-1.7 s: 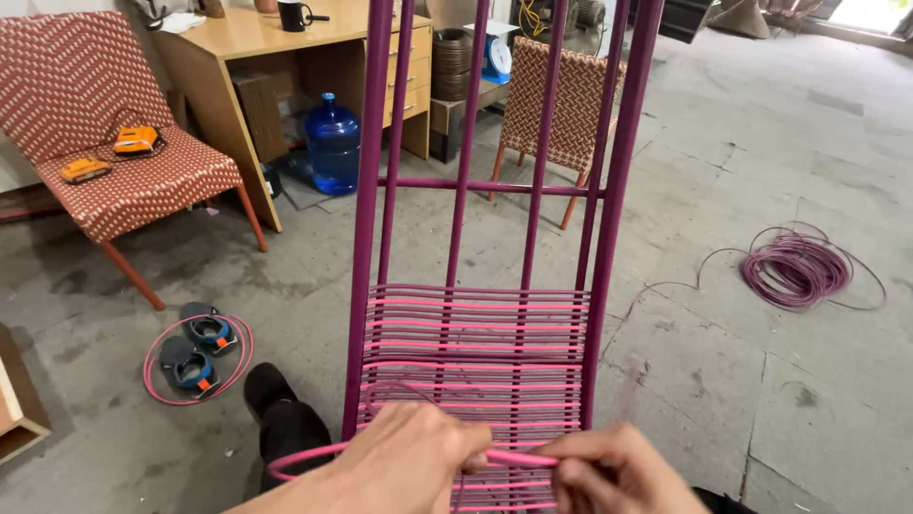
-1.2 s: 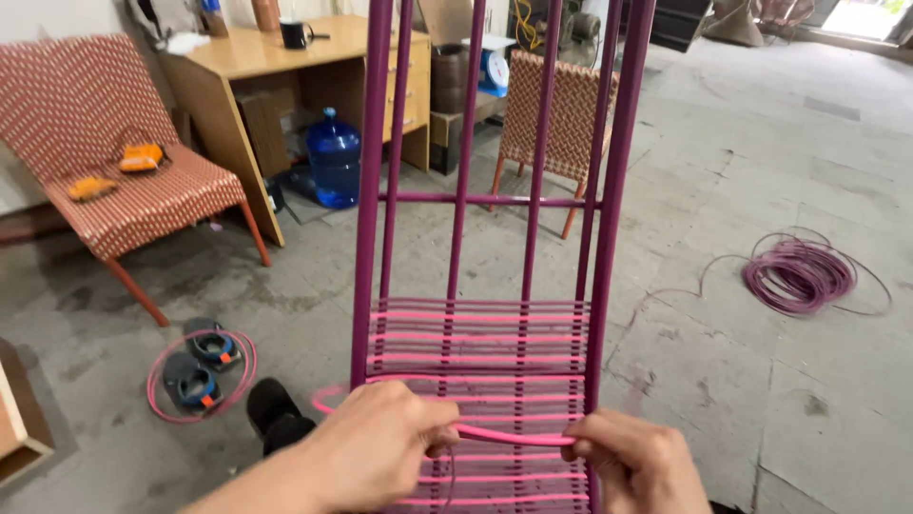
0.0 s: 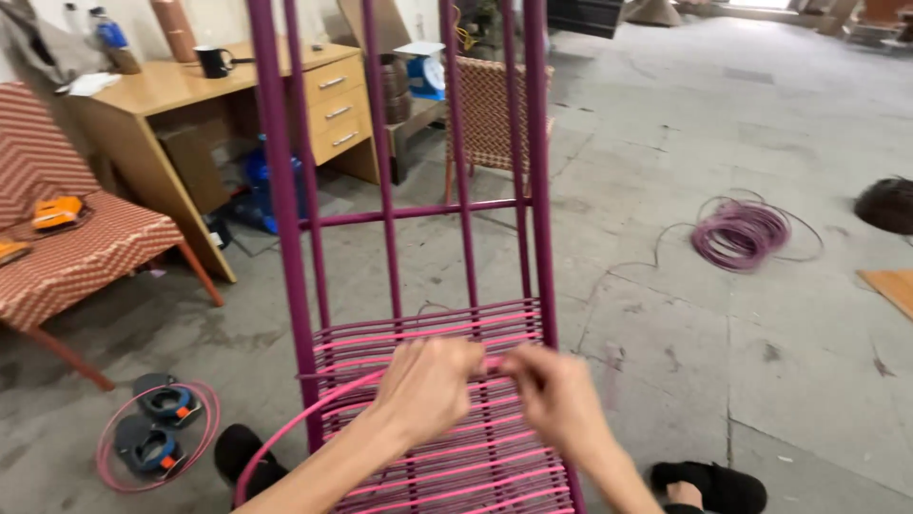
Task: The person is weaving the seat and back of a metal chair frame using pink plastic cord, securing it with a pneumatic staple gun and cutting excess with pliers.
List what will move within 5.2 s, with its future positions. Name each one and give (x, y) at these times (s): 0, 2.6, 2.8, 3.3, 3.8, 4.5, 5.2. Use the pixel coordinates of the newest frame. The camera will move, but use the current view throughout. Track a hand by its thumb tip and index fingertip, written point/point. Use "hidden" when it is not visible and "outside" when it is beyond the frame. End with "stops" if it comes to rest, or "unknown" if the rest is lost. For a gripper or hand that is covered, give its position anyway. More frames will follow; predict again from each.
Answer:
pink plastic cord strip: (317, 407) (375, 383) (375, 380) (392, 375) (407, 370) (401, 377) (396, 380)
grey and yellow pneumatic staple gun: hidden (629, 423) (615, 399) (597, 377) stops
left hand: (455, 377)/(466, 374) (499, 308)/(508, 289) (499, 309)/(512, 286) (489, 306)/(505, 291) (505, 322)/(515, 294) (509, 319)/(516, 295) (513, 322)/(518, 292)
right hand: (518, 373)/(509, 366) (608, 468)/(606, 442) (588, 395)/(589, 374) (600, 380)/(605, 349) (604, 385)/(605, 354) (600, 394)/(600, 362) (600, 396)/(602, 363)

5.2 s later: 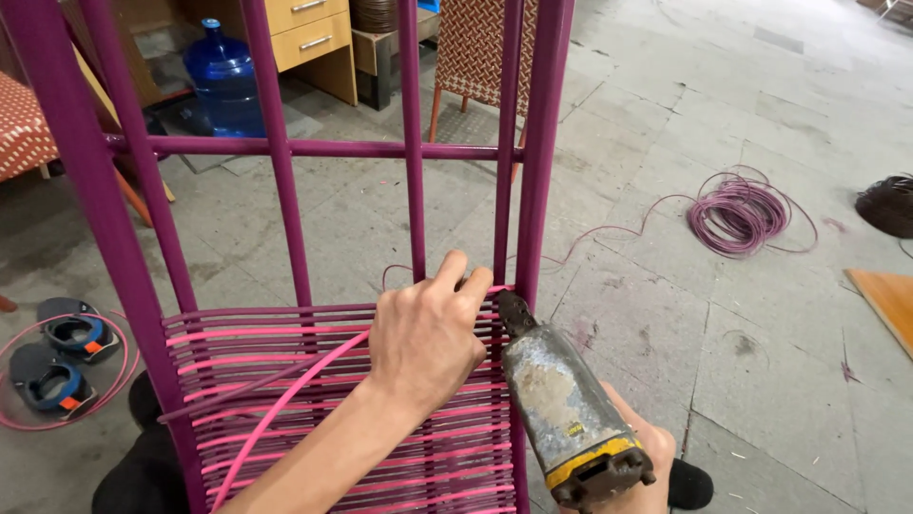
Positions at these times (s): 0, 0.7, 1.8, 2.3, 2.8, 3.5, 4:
pink plastic cord strip: (285, 397) (291, 398) (265, 437) (283, 445) (323, 430) (418, 392) (415, 395)
yellow-handled cutting pliers: outside outside outside outside outside (661, 446) (655, 425)
left hand: (465, 326)/(476, 287) (475, 329)/(475, 296) (462, 340)/(462, 335) (483, 359)/(491, 353) (522, 363)/(523, 350) (578, 345)/(575, 339) (569, 354)/(574, 342)
right hand: (563, 427)/(572, 386) (527, 429)/(538, 385) unknown

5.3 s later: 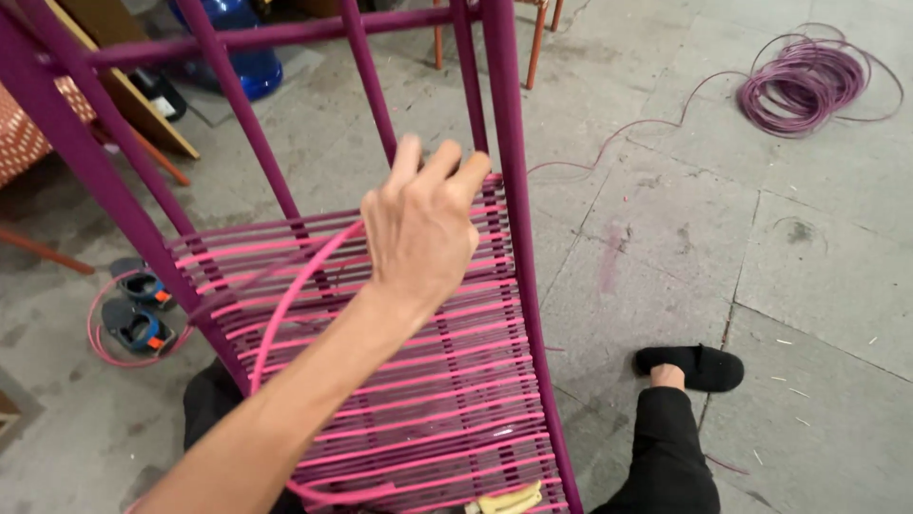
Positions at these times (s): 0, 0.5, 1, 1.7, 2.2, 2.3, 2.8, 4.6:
pink plastic cord strip: (290, 296) (266, 308) (276, 307) (288, 311) (289, 312) (290, 312) (290, 307) (288, 447)
grey and yellow pneumatic staple gun: hidden hidden (592, 384) (414, 243) (402, 239) (412, 241) (407, 230) hidden
left hand: (451, 197)/(474, 171) (454, 202)/(470, 186) (448, 208)/(456, 185) (454, 217)/(440, 177) (462, 221)/(441, 177) (461, 223)/(442, 177) (461, 229)/(445, 184) (443, 212)/(437, 198)

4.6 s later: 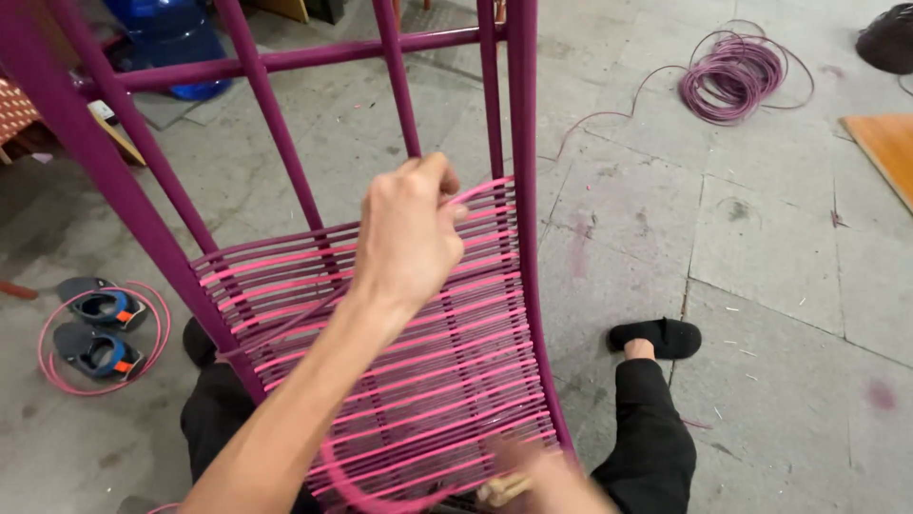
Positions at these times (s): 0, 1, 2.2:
pink plastic cord strip: (328, 435) (318, 368) (233, 349)
left hand: (454, 207)/(449, 194) (437, 219)/(416, 205) (346, 240)/(377, 202)
right hand: (546, 460)/(543, 433) (468, 204)/(448, 187) (451, 186)/(436, 191)

